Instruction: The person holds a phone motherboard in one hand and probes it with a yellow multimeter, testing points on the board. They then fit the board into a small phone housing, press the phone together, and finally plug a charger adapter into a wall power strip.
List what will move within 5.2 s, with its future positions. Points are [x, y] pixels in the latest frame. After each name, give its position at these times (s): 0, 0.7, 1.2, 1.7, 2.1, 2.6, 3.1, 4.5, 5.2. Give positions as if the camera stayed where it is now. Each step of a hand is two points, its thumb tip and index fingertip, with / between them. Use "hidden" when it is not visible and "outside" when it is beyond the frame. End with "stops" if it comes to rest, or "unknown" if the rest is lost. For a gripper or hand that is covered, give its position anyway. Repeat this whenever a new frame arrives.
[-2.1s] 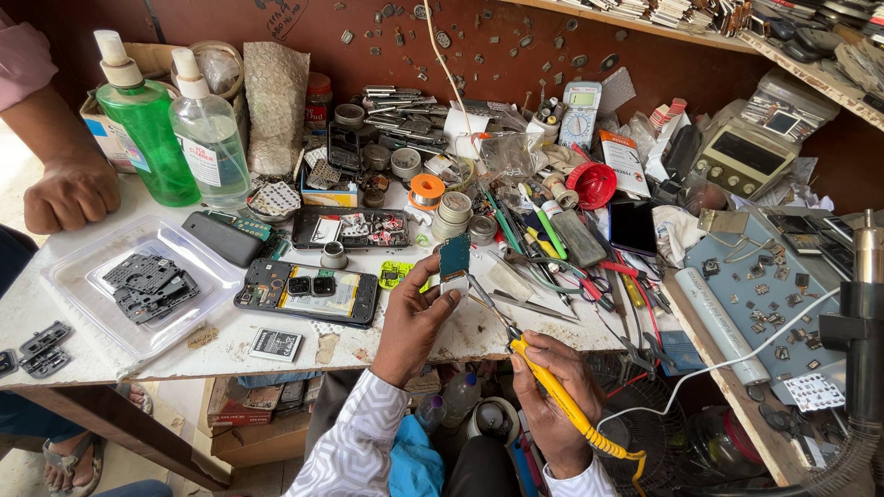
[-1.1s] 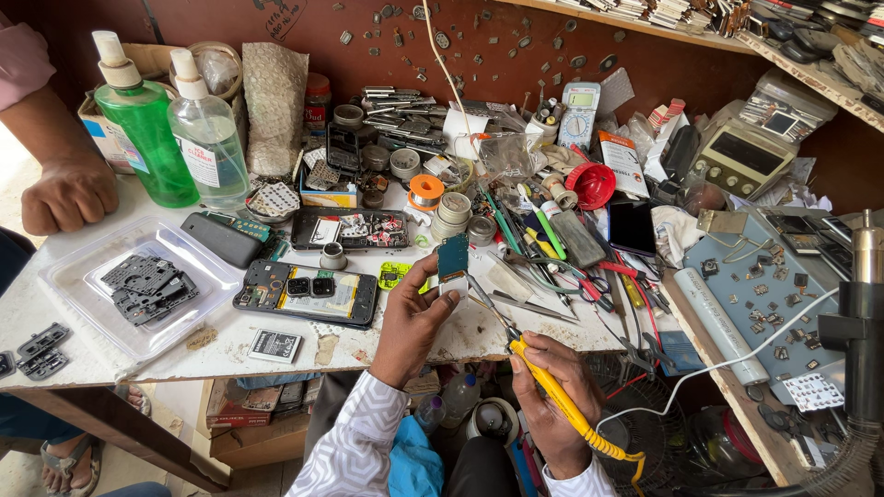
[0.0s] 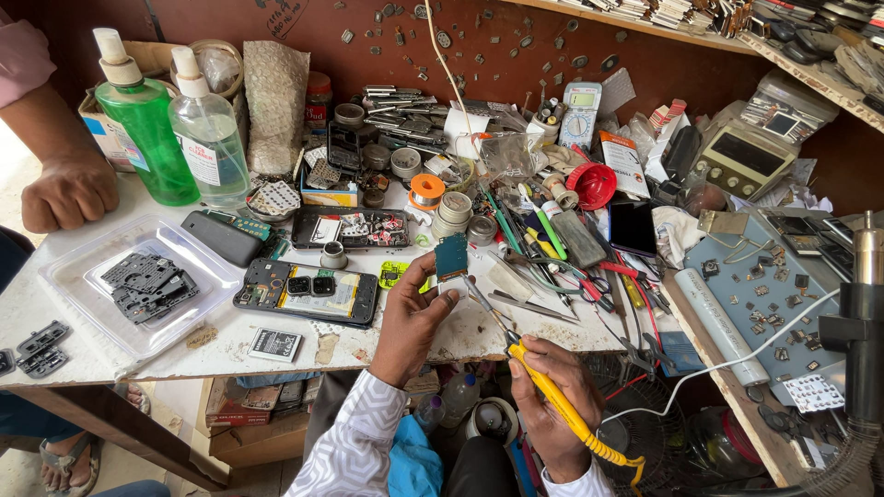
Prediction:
yellow soldering iron: [544, 384] [536, 384] [536, 385] [536, 385] [536, 385] [533, 385] [532, 384] [533, 384] [526, 386]
right hand: [515, 364]/[534, 355] [505, 363]/[525, 355] [505, 365]/[523, 355] [504, 364]/[523, 354] [504, 365]/[522, 355] [502, 366]/[520, 357] stops

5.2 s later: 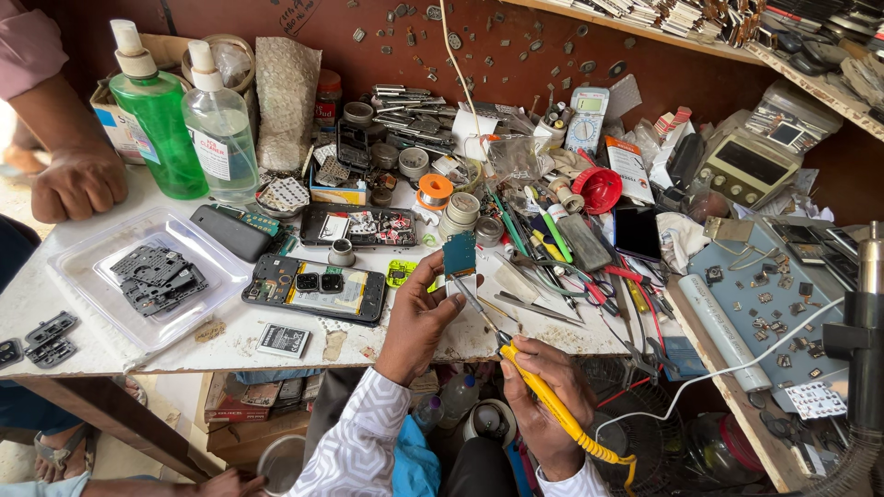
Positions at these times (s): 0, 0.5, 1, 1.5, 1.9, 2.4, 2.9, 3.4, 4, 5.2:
yellow soldering iron: [537, 385] [536, 384] [547, 386] [542, 384] [544, 384] [544, 383] [542, 384] [550, 381] [549, 380] [640, 407]
right hand: [508, 365]/[527, 358] [503, 367]/[523, 356] [518, 366]/[538, 356] [511, 364]/[530, 354] [513, 363]/[532, 355] [512, 362]/[533, 354] [510, 364]/[530, 354] [518, 361]/[537, 353] [518, 360]/[537, 351] [609, 378]/[650, 383]

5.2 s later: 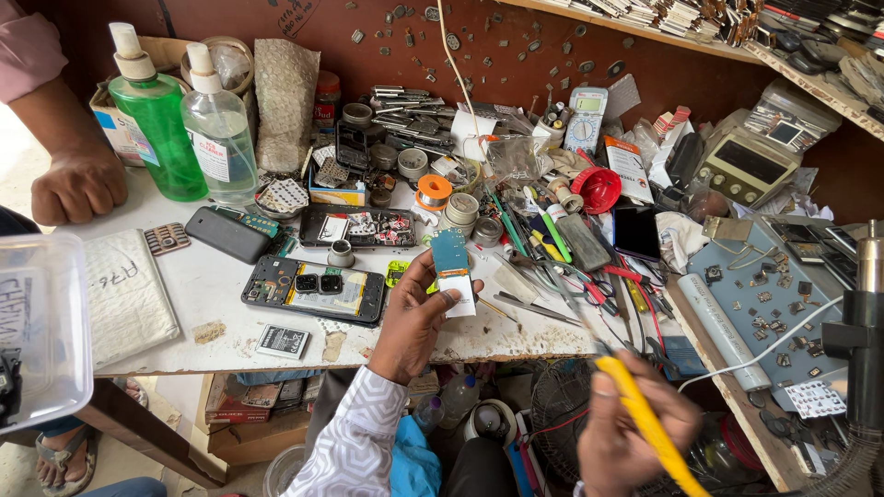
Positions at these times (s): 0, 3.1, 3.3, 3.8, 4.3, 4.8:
teal phone motherboard with screen: [452, 264] [447, 284] [490, 290] [490, 356] [500, 398] [496, 410]
left hand: [456, 297]/[452, 248] [425, 319]/[426, 282] [482, 319]/[471, 279] [456, 360]/[476, 336] [465, 390]/[486, 367] [493, 421]/[497, 379]

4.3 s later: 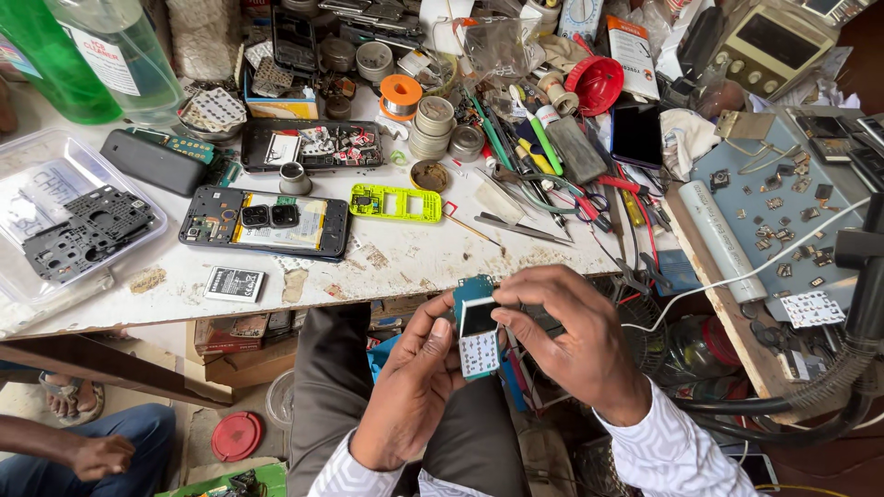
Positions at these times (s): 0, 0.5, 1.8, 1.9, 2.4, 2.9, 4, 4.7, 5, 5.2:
teal phone motherboard with screen: [477, 329] [473, 340] [232, 373] [236, 377] [293, 381] [346, 380] [350, 382] [349, 385] [348, 381] [354, 377]
small phone battery: [235, 284] [235, 284] [223, 261] [222, 257] [361, 335] [358, 357] [367, 389] [365, 390] [365, 386] [368, 381]
left hand: [439, 322]/[463, 295] [469, 352]/[474, 308] [213, 397]/[245, 337] [217, 399]/[245, 340] [278, 402]/[300, 346] [329, 397]/[349, 357] [349, 409]/[367, 361] [352, 410]/[368, 359] [354, 406]/[370, 356] [358, 401]/[372, 359]
right hand: [504, 323]/[511, 295] [488, 335]/[486, 276] [214, 334]/[196, 270] [217, 321]/[198, 274] [352, 340]/[343, 333] [366, 368]/[348, 350] [376, 407]/[354, 386] [372, 409]/[352, 384] [367, 403]/[339, 368] [369, 398]/[346, 362]

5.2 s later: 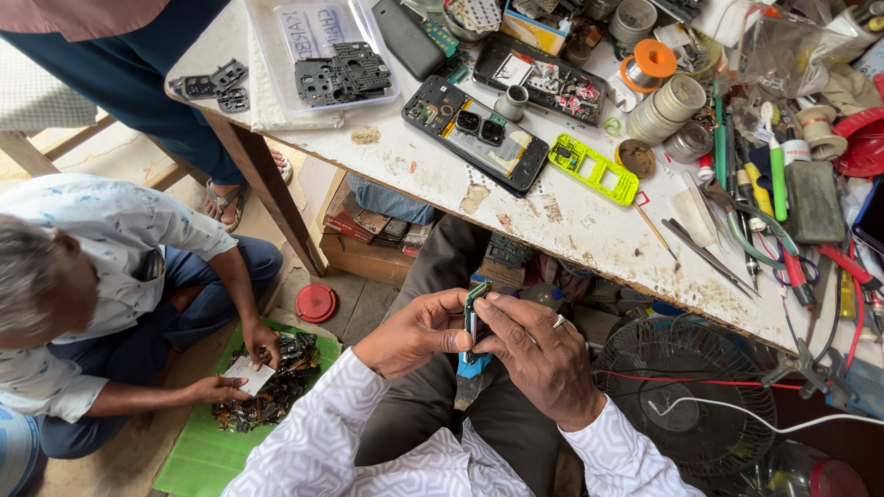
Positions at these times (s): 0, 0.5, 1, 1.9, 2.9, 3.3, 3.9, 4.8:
teal phone motherboard with screen: [475, 316] [521, 323] [543, 348] [545, 355] [543, 348] [540, 344] [534, 340] [535, 338]
left hand: [469, 338]/[491, 309] [516, 368]/[497, 336] [513, 365]/[532, 336] [505, 371]/[517, 346] [506, 360]/[518, 342] [502, 350]/[513, 337] [494, 343]/[508, 332] [493, 345]/[508, 330]
right hand: [479, 340]/[483, 300] [511, 353]/[547, 300] [548, 360]/[514, 314] [551, 366]/[514, 316] [545, 356]/[508, 322] [541, 352]/[505, 313] [535, 345]/[498, 311] [534, 343]/[498, 309]

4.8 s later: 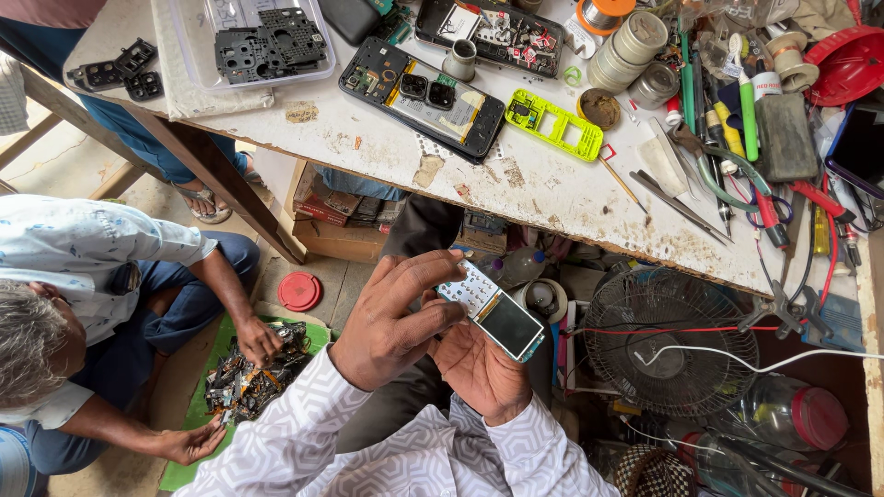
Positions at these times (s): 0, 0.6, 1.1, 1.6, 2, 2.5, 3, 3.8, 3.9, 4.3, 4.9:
teal phone motherboard with screen: [493, 311] [494, 308] [496, 309] [490, 307] [483, 317] [467, 307] [461, 302] [473, 308] stops
left hand: [450, 322]/[461, 307] [451, 325]/[464, 306] [452, 325]/[466, 308] [444, 328]/[458, 311] [443, 341]/[474, 296] [425, 330]/[458, 273] [426, 329]/[451, 273] [432, 333]/[465, 278] [431, 334]/[465, 276] [439, 334]/[461, 276] [432, 342]/[480, 303]
right hand: [494, 316]/[457, 284] [495, 314]/[459, 284] [497, 314]/[460, 282] [490, 308]/[459, 279] [488, 303]/[456, 289] [472, 294]/[438, 285] [471, 291]/[437, 281] [472, 293]/[447, 286] [470, 289]/[442, 287] [471, 295]/[438, 288] [478, 299]/[439, 285]

